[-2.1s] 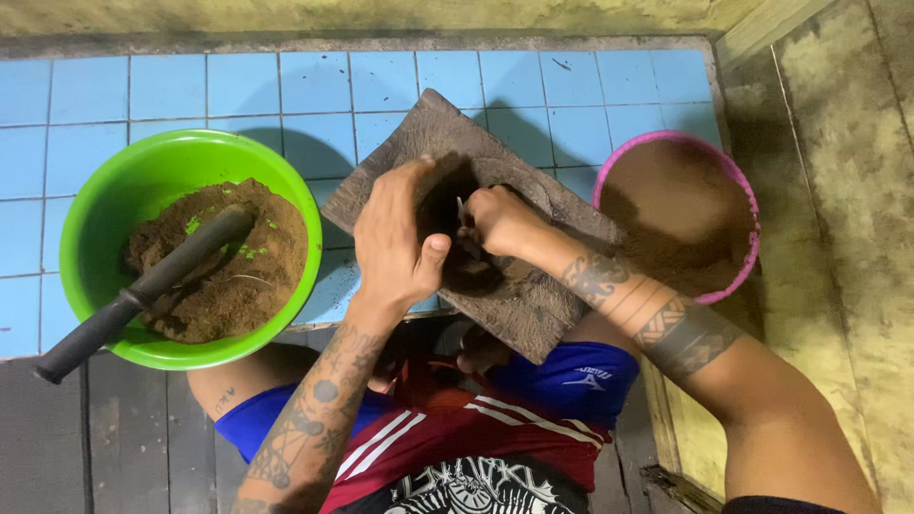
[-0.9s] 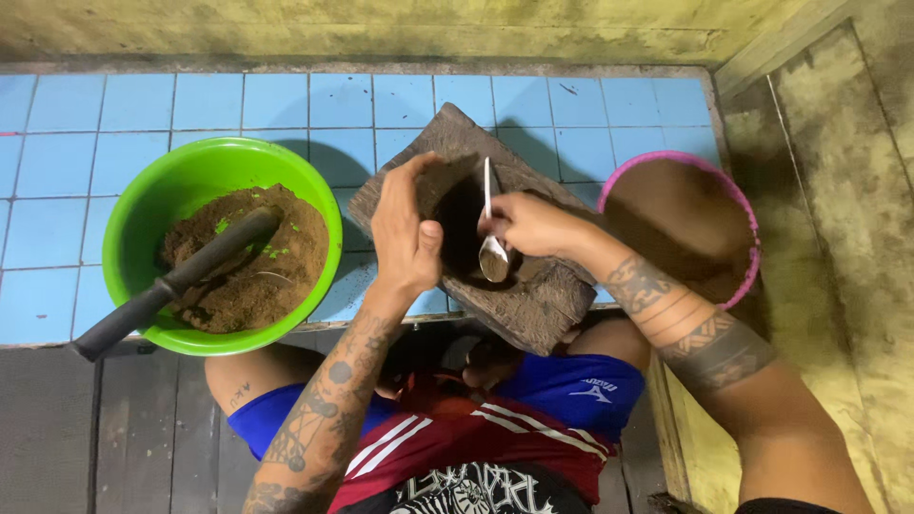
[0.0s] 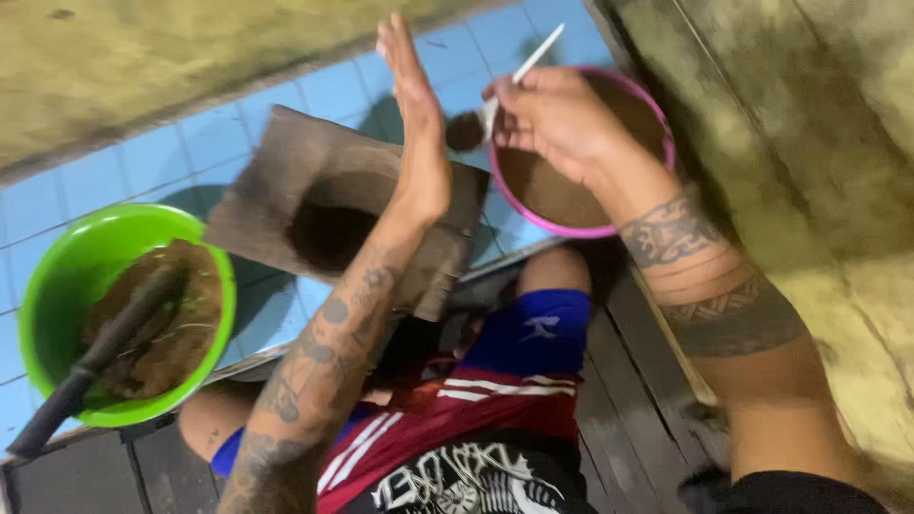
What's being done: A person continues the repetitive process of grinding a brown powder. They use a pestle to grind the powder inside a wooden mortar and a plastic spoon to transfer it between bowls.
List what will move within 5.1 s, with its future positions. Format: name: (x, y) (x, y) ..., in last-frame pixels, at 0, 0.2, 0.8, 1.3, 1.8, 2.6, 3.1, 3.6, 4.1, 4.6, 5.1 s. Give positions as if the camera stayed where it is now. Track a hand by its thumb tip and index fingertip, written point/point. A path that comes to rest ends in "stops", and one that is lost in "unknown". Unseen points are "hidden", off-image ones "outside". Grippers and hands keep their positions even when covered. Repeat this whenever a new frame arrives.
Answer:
white plastic spoon: (508, 86) (595, 87) (671, 96) (674, 86) (450, 95) (389, 189) (379, 207) (389, 197) (418, 160) (207, 256) (238, 257)
left hand: (412, 94)/(393, 23) (510, 34)/outside (640, 32)/(624, 8) (590, 20)/outside (325, 87)/(338, 50) (244, 128)/(283, 103) (259, 141)/(297, 110) (246, 144)/(288, 114) (277, 216)/(284, 184) (106, 299)/(146, 263) (90, 288)/(150, 261)
right hand: (495, 87)/(487, 100) (580, 81)/(572, 90) (653, 98)/(646, 91) (661, 83)/(647, 80) (435, 95)/(433, 97) (384, 194)/(382, 194) (380, 218)/(398, 216) (387, 197)/(388, 205) (410, 159)/(409, 156) (202, 259)/(199, 261) (238, 265)/(236, 265)

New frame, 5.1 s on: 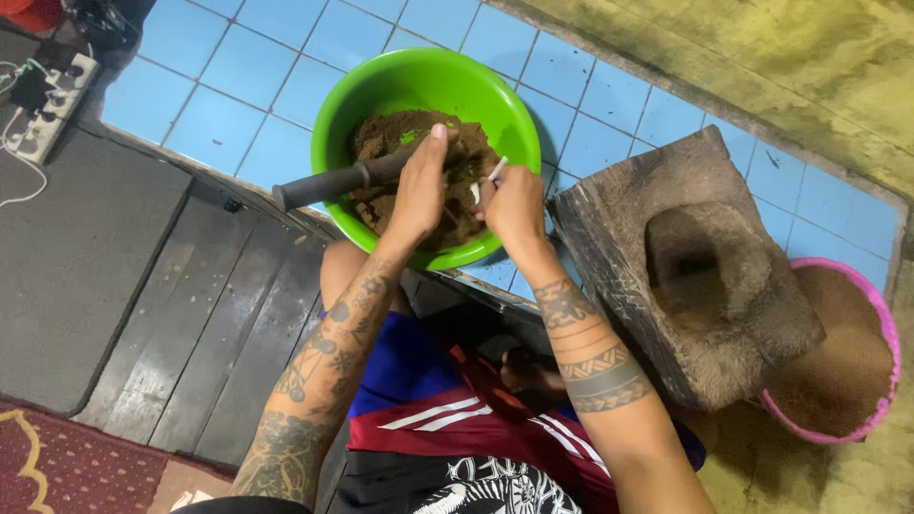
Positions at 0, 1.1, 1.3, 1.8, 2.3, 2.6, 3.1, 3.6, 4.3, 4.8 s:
white plastic spoon: (488, 178) (487, 170) (491, 165) (485, 156) (466, 161) (491, 154) (648, 179) (796, 287) (762, 289) (764, 285)
dark wooden pestle: (367, 173) (368, 171) (363, 151) stops
left hand: (440, 125)/(462, 132) (406, 176)/(392, 160) (394, 145)/(397, 134) (424, 139)/(430, 139) (401, 134)/(436, 137) (392, 123)/(417, 103) (541, 142)/(576, 85) (758, 219)/(773, 185) (748, 219)/(774, 201) (656, 222)/(721, 213)
right hand: (485, 186)/(477, 181) (489, 169)/(481, 168) (492, 162)/(488, 158) (487, 152)/(481, 156) (472, 155)/(464, 158) (496, 145)/(484, 146) (665, 168)/(638, 168) (813, 282)/(788, 273) (758, 285)/(756, 272) (783, 287)/(768, 272)

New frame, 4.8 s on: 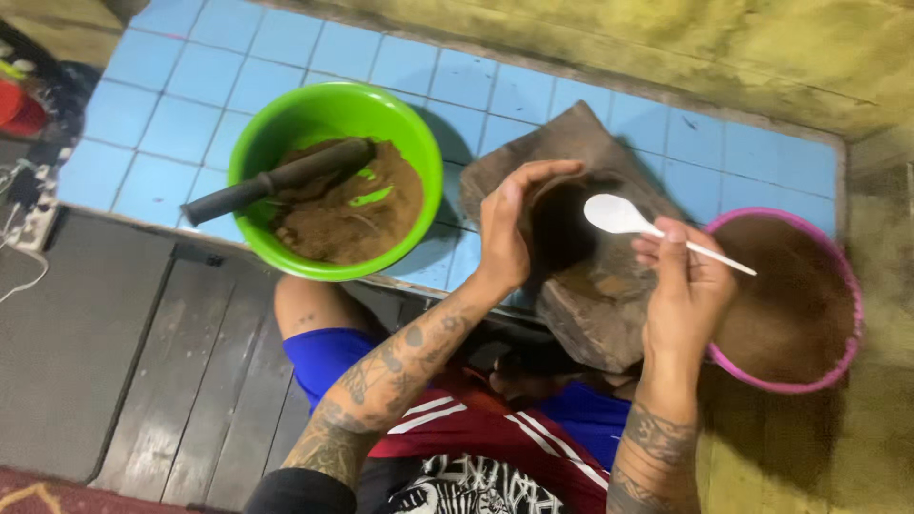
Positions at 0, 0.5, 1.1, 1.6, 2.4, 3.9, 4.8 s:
white plastic spoon: (660, 233) (381, 221) (375, 214) (389, 208) (453, 189) (675, 262) (551, 239)
left hand: (506, 183)/(577, 167) (272, 197)/(335, 186) (268, 201)/(327, 188) (268, 200)/(312, 162) (294, 188)/(363, 125) (610, 178)/(669, 177) (414, 184)/(475, 167)
right hand: (675, 231)/(662, 220) (381, 220)/(375, 217) (371, 208)/(366, 209) (389, 200)/(380, 199) (463, 176)/(451, 177) (673, 260)/(663, 253) (565, 242)/(550, 234)

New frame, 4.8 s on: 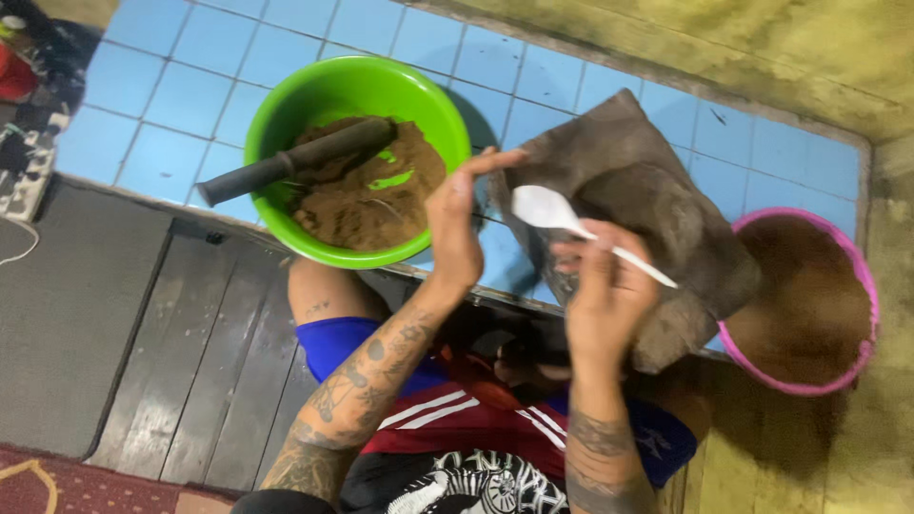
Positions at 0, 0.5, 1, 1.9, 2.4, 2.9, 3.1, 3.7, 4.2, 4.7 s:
white plastic spoon: (588, 234) (394, 211) (393, 200) (593, 197) (710, 238) (710, 238) (702, 240) (589, 198) (262, 132) (252, 125)
dark wooden pestle: (297, 161) (297, 161) (297, 161) (297, 161) (297, 161) (297, 161) (297, 161) (297, 161) (297, 155) (314, 151)
left hand: (452, 174)/(514, 157) (311, 171)/(359, 172) (323, 173)/(356, 174) (439, 149)/(490, 120) (618, 170)/(647, 157) (615, 180)/(643, 168) (616, 183)/(643, 171) (411, 160)/(414, 145) (222, 204)/(183, 204) (167, 241)/(201, 163)
right hand: (605, 238)/(586, 228) (396, 212)/(390, 207) (394, 194)/(385, 194) (624, 192)/(598, 182) (739, 242)/(715, 228) (714, 239)/(699, 229) (706, 237)/(693, 227) (589, 200)/(578, 184) (266, 190)/(243, 138) (279, 179)/(247, 150)

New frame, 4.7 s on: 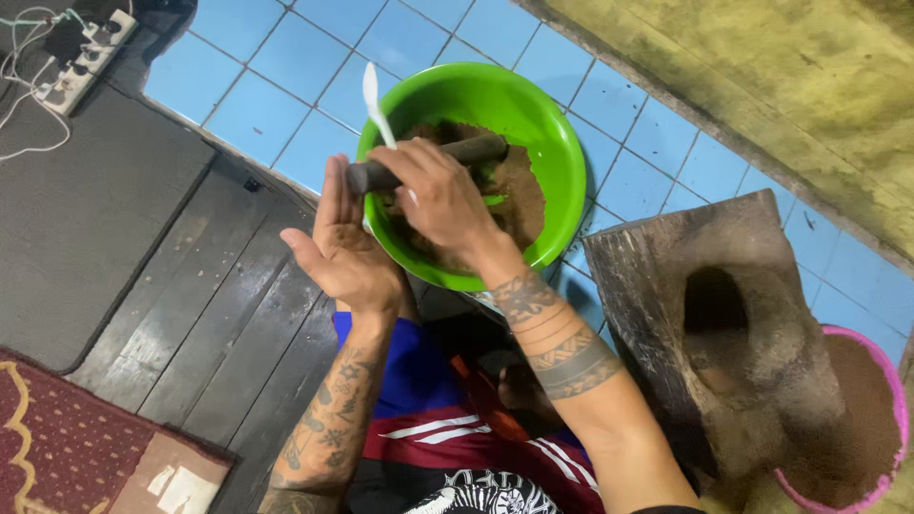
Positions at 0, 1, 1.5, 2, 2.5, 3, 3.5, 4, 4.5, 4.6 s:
white plastic spoon: (383, 126) outside outside outside (578, 243) (504, 196) (504, 189) (642, 232) (805, 368) (802, 373)
dark wooden pestle: (427, 163) (904, 388) (794, 349) (811, 367) stops
left hand: (286, 238)/(330, 158) (818, 355)/(853, 285) (748, 330)/(782, 271) (774, 332)/(792, 283) (516, 223)/(531, 202) (479, 166)/(487, 148) (442, 158)/(454, 139) (552, 188)/(566, 141) (751, 276)/(776, 247) (755, 274)/(777, 247)
right hand: (390, 185)/(371, 151) outside (895, 382)/(910, 357) outside (580, 242)/(572, 231) (507, 195)/(503, 192) (515, 185)/(505, 179) (661, 233)/(646, 220) (828, 381)/(812, 357) (826, 384)/(809, 361)

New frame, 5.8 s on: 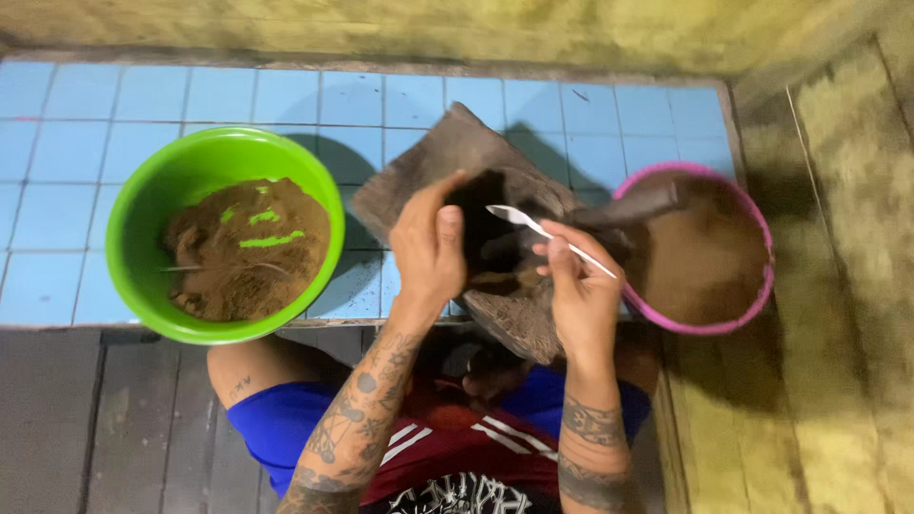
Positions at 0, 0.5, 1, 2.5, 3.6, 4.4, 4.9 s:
white plastic spoon: (548, 234) (397, 265) (253, 272) (557, 240) (550, 255) (255, 283) (254, 277)
left hand: (448, 208)/(463, 174) (243, 262)/(282, 229) (134, 279)/(184, 250) (472, 203)/(488, 164) (490, 212)/(491, 181) (118, 312)/(162, 257) (141, 306)/(176, 258)
right hand: (554, 240)/(546, 226) (405, 271)/(401, 261) (251, 274)/(246, 268) (570, 247)/(561, 229) (557, 254)/(548, 243) (260, 282)/(249, 280) (253, 274)/(242, 272)

